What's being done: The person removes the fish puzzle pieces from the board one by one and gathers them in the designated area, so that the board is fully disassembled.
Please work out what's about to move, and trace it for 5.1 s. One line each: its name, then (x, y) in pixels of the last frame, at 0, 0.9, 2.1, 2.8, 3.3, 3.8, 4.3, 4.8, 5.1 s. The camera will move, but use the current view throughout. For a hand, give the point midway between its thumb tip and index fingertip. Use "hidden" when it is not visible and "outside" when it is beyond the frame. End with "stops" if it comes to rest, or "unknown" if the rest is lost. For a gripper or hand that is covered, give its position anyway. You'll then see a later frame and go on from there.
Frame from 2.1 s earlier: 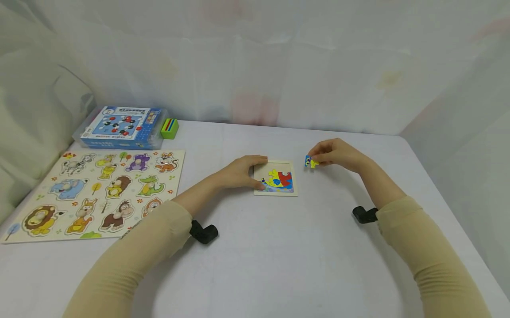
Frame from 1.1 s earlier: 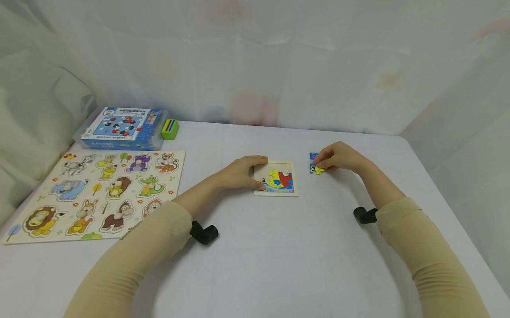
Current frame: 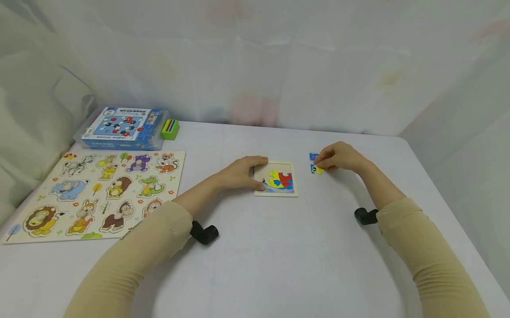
right hand: (312, 164) (296, 161) (271, 176) stops

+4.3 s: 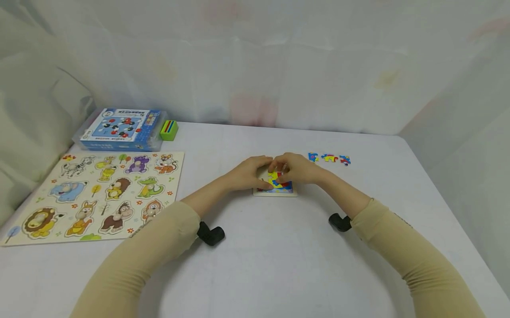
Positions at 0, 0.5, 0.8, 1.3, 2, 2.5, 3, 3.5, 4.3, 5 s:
yellow blue-spotted puzzle piece: (273, 178) (273, 177) (273, 177) (274, 177) (275, 177) (275, 176) (277, 171) (296, 164) (323, 164) (332, 168)
right hand: (268, 177) (268, 176) (268, 176) (269, 171) (269, 171) (269, 170) (272, 165) (291, 157) (321, 158) (329, 163)

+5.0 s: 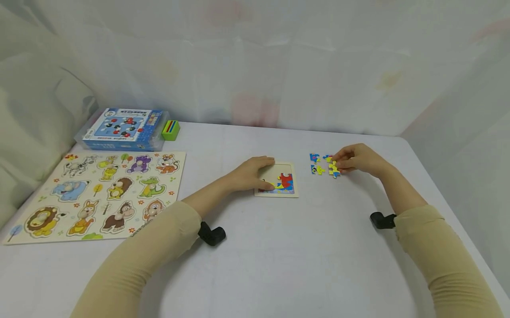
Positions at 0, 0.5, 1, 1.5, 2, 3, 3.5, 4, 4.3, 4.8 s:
right hand: (330, 163) (329, 166) (329, 166) (328, 164) (313, 162) (281, 176) stops

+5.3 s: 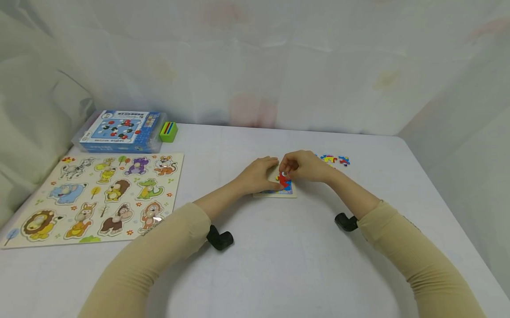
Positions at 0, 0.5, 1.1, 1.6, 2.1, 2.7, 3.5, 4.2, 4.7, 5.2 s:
red fish-tail puzzle piece: (284, 178) (285, 176) (305, 167) (329, 165) (342, 167) (347, 172) stops
right hand: (279, 175) (280, 170) (302, 161) (323, 160) (338, 162) (342, 168) (341, 169) (332, 161) (301, 164) (273, 170)

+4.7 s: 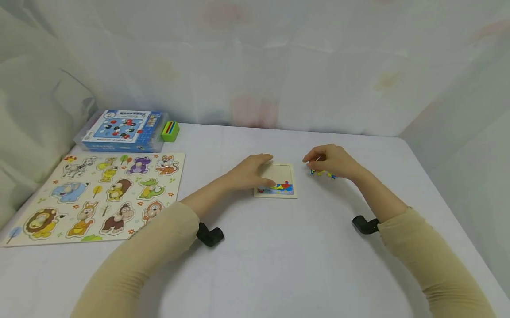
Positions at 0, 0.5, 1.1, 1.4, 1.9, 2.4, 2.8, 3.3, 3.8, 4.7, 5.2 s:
light blue corner puzzle piece: (262, 189) (262, 189) (262, 189) (262, 187) (263, 187) (263, 187) (262, 186) (262, 187) (263, 186) (263, 182) (267, 175)
left hand: (268, 170) (260, 172) (259, 178) (258, 178) (259, 178) (259, 179) (260, 179) (261, 180) (261, 184) (261, 182) (260, 179)
right hand: (302, 164) (274, 170) (261, 181) (260, 185) (261, 187) (261, 187) (260, 186) (259, 182) (259, 180) (259, 178) (264, 170)

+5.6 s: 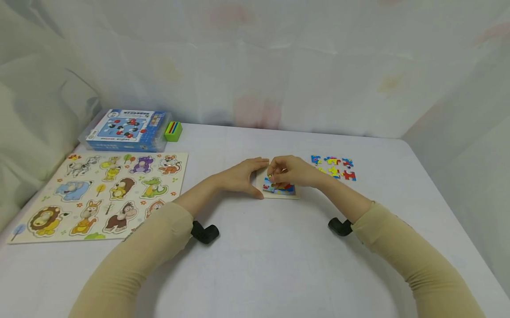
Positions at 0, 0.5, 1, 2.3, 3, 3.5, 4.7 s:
light blue corner puzzle piece: (269, 181) (283, 175) (303, 178) (319, 185) (319, 187) (319, 187) hidden
left hand: (262, 179) (273, 176) stops
right hand: (264, 178) (280, 169) (300, 172) (314, 180) (308, 172) (282, 179) (270, 190)

